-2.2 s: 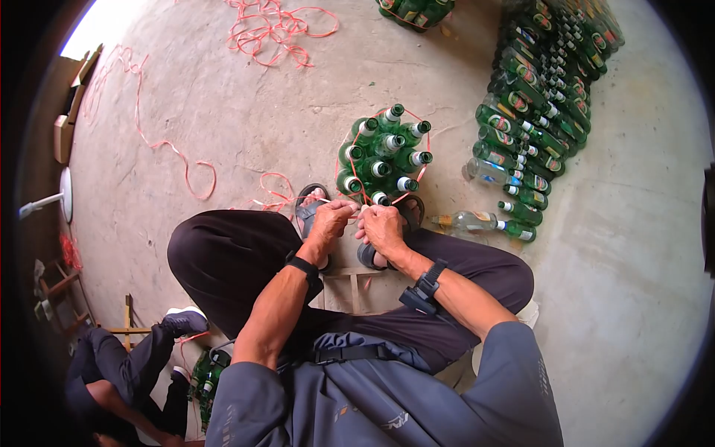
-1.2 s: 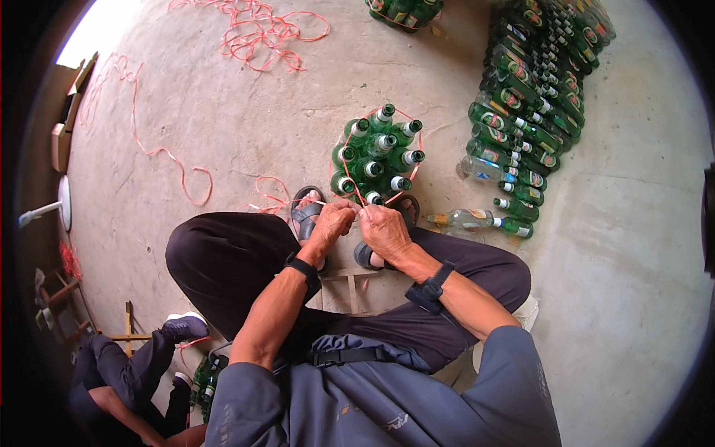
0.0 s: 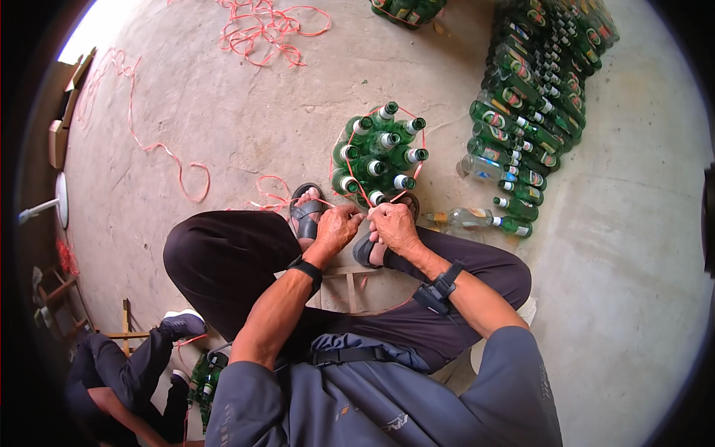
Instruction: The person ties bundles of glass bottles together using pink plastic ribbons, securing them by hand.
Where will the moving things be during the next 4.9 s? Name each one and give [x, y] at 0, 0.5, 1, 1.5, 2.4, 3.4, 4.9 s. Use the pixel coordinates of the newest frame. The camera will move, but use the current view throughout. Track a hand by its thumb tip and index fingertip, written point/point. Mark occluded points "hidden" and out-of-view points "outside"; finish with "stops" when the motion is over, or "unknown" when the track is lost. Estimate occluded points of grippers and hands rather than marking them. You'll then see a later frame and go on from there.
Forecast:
pink plastic ribbon: [368, 203] [370, 208] [377, 209] [383, 210] [373, 214] [360, 210] [362, 204]
left hand: [361, 214]/[357, 216] [361, 220]/[358, 221] [366, 227]/[362, 228] [373, 225]/[369, 229] [343, 225]/[344, 230] [340, 230]/[345, 236] [353, 188]/[359, 186]
right hand: [372, 211]/[369, 218] [372, 213]/[367, 223] [377, 212]/[375, 223] [394, 197]/[397, 201] [382, 201]/[379, 203] [369, 205]/[363, 207] [367, 217]/[367, 223]

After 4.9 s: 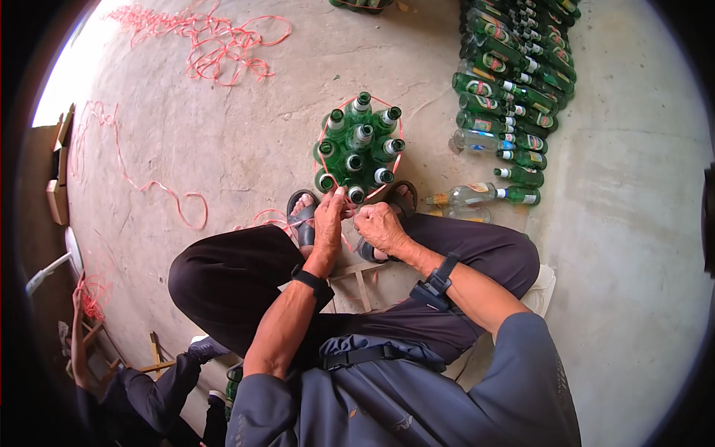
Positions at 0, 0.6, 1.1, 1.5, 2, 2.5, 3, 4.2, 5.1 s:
left hand: [337, 190]/[344, 186] [346, 199]/[347, 190] [345, 200]/[347, 193] [341, 194]/[349, 197] [340, 194]/[348, 194] [338, 194]/[343, 194] [340, 194]/[344, 195] [323, 196]/[329, 196] [330, 197]/[336, 202]
right hand: [356, 217]/[359, 222] [356, 218]/[363, 219] [351, 222]/[355, 221] [347, 223]/[347, 228] [348, 227]/[349, 229] [353, 225]/[356, 228] [359, 223]/[361, 225] [363, 193]/[358, 193] [363, 189]/[341, 203]

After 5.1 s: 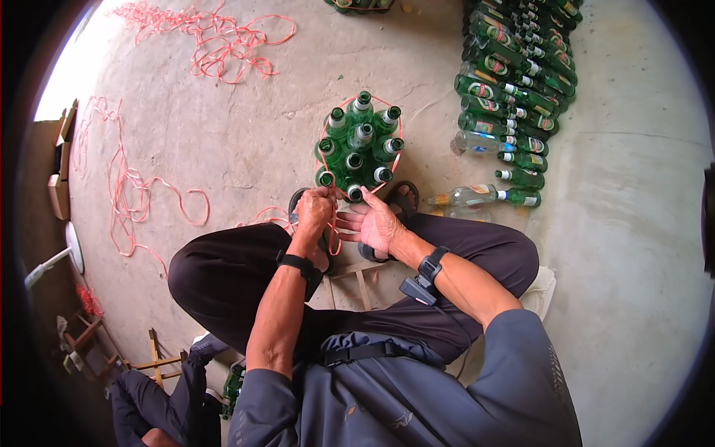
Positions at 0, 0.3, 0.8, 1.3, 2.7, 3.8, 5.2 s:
pink plastic ribbon: [338, 201] [340, 201] [345, 206] [343, 199] [340, 189] [340, 179] [363, 184]
left hand: [332, 195]/[338, 200] [336, 193]/[342, 197] [338, 194]/[342, 199] [337, 194]/[337, 197] [341, 193]/[337, 201] [354, 209]/[346, 179] [346, 210]/[348, 181]
right hand: [364, 187]/[342, 202] [349, 201]/[338, 209] [353, 220]/[355, 223] [352, 203]/[358, 210] [352, 184]/[358, 183] [360, 183]/[368, 189] [390, 193]/[391, 192]

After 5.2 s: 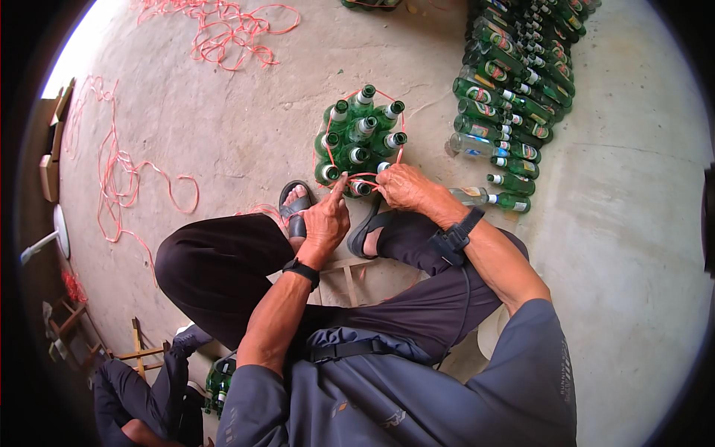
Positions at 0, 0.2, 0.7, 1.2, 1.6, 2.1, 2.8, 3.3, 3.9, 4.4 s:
left hand: [341, 204]/[345, 175] [371, 236]/[376, 210] [387, 210]/[378, 196] [387, 201]/[389, 197] [382, 195]/[384, 184] [382, 202]/[382, 187] [390, 212]/[395, 212] [380, 209]/[381, 220] [324, 234]/[336, 234] [351, 227]/[346, 234]
right hand: [386, 190]/[387, 189] [382, 190]/[386, 189] [384, 191]/[386, 190] [381, 192]/[384, 194] [380, 190]/[383, 193] [382, 193]/[384, 202] stops

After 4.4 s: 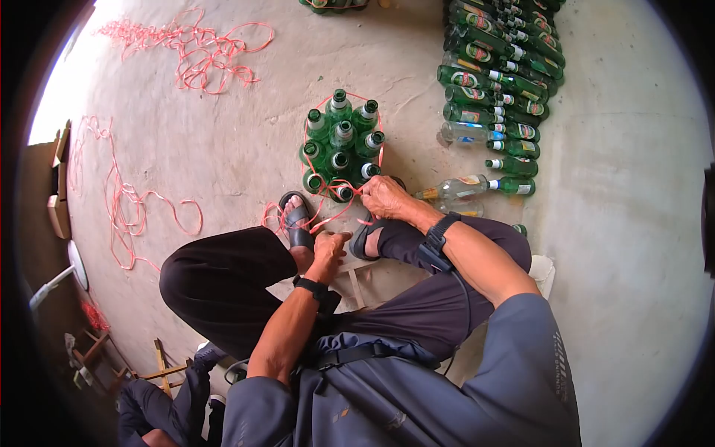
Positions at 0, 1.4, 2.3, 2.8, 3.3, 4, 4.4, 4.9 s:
pink plastic ribbon: [346, 196] [348, 207] [354, 195] [360, 188] [358, 182] [353, 188] stops
left hand: [345, 232]/[342, 239] [355, 183]/[366, 182] [349, 184]/[347, 183] [350, 182]/[347, 181] [352, 171]/[343, 174] [338, 172]/[339, 167] [345, 169]/[340, 166] [356, 164]/[344, 166]
right hand: [365, 202]/[372, 204] [358, 181]/[353, 194] [364, 197]/[365, 197] [371, 197]/[371, 207] [370, 185]/[372, 199] [361, 205]/[355, 220] [371, 184]/[361, 189] [324, 219]/[330, 210]

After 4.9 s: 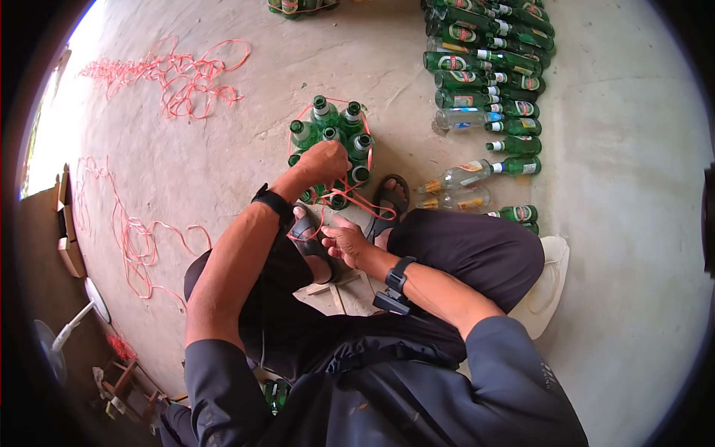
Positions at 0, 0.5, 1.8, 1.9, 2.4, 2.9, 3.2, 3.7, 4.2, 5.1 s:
pink plastic ribbon: [344, 194] [341, 194] [339, 194] [340, 194] [347, 197] [381, 190] [395, 196] [400, 195] [361, 196] [385, 206]
left hand: [348, 171]/[336, 174] [342, 173]/[333, 173] [345, 174]/[336, 175] [345, 171]/[334, 175] [346, 167]/[335, 173] [342, 171]/[335, 173] [333, 179]/[332, 171] stops
right hand: [324, 230]/[331, 218] [308, 212]/[307, 213] [353, 200]/[352, 195] [354, 204]/[355, 203] [370, 226]/[379, 226] [530, 183]/[520, 186] [586, 202]/[573, 201] [587, 224]/[584, 217] [387, 197]/[376, 193] [533, 214]/[536, 219]

